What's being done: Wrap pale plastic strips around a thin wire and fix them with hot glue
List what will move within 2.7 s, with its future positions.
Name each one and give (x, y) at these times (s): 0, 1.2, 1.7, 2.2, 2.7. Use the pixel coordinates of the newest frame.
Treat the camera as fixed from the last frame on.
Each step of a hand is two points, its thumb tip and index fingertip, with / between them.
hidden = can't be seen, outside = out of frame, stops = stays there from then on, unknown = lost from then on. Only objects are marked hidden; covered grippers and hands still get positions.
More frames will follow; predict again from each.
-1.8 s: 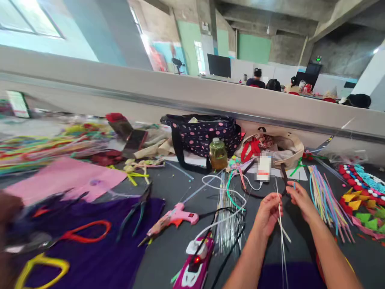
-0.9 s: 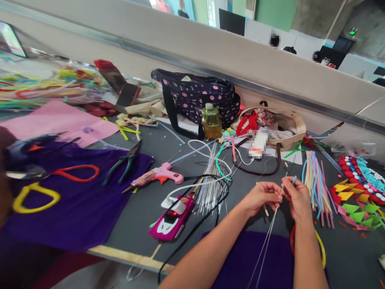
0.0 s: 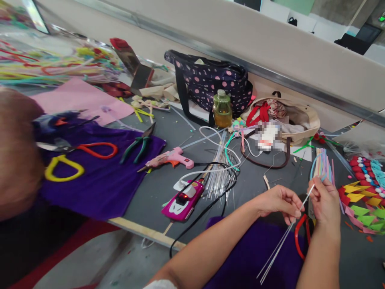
bundle of thin white wires: (290, 226) (279, 268) outside outside outside
pink hot glue gun: (167, 158) (167, 158) (167, 158) (167, 158) (163, 165)
left hand: (304, 219)/(303, 211) (297, 245)/(295, 230) outside/(155, 287) (70, 281)/(93, 263) (36, 275)/(69, 256)
right hand: (314, 179)/(316, 184) (302, 200)/(298, 195) (256, 222)/(255, 208) (170, 175)/(177, 170) (158, 172)/(167, 165)

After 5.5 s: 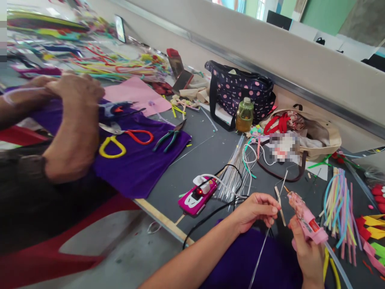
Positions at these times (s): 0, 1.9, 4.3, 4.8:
right hand: (291, 226)/(291, 217) (290, 229)/(290, 216) (289, 227)/(289, 209) (290, 226)/(291, 211)

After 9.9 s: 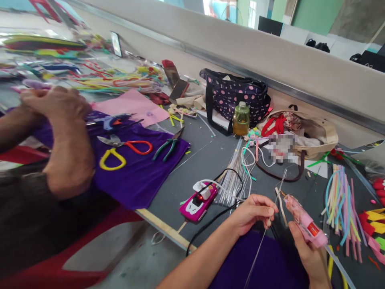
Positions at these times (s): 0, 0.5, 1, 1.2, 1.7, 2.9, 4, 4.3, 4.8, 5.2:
bundle of thin white wires: (267, 226) (267, 226) (266, 228) (266, 224) (264, 227) (244, 256) (228, 223) (249, 221) (295, 247) (313, 251)
pink hot glue gun: (304, 219) (311, 217) (318, 214) (321, 213) (312, 204) (276, 162) (201, 162) stops
left hand: (275, 212)/(276, 212) (276, 213)/(276, 213) (274, 215)/(275, 215) (272, 212)/(274, 213) (272, 209)/(273, 208) (239, 265)/(250, 255) (230, 207)/(235, 208) (249, 200)/(253, 200) (289, 195)/(291, 191) (307, 184)/(303, 183)

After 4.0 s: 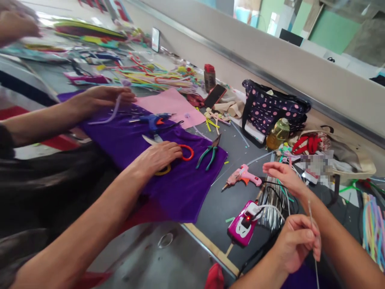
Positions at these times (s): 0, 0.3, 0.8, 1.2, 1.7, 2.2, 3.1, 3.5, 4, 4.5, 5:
bundle of thin white wires: (315, 255) (328, 255) outside outside outside outside outside outside outside outside outside
left hand: (315, 238)/(316, 238) (325, 231)/(323, 230) (367, 232)/(358, 224) outside/(372, 219) (373, 222)/(359, 222) (366, 217)/(356, 216) (364, 217)/(354, 218) (359, 214)/(351, 213) (350, 208)/(345, 208) (351, 207)/(344, 204) (352, 207)/(346, 205)
right hand: (268, 173)/(264, 169) (335, 216)/(329, 217) (370, 278)/(360, 281) outside outside outside outside outside outside outside outside

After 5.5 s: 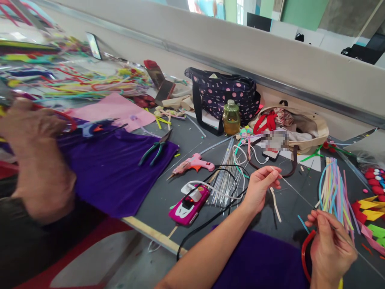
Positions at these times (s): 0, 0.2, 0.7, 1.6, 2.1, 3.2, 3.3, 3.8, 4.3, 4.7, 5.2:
bundle of thin white wires: (314, 210) (315, 210) (308, 211) (306, 211) (311, 212) (289, 229) (289, 232) (287, 236) stops
left hand: (280, 172)/(281, 173) (281, 173)/(285, 173) (295, 190)/(293, 192) (291, 186)/(291, 189) (291, 187)/(290, 189) (305, 216)/(301, 219) (305, 221)/(301, 222) (309, 233)/(302, 231) stops
right hand: (320, 217)/(320, 214) (323, 220)/(323, 218) (314, 223)/(315, 220) (311, 224)/(311, 222) (316, 226)/(317, 223) (315, 206)/(311, 204) (318, 206)/(313, 204) (324, 206)/(319, 206) (324, 206)/(317, 204) (325, 206)/(318, 202) (321, 206)/(317, 199)

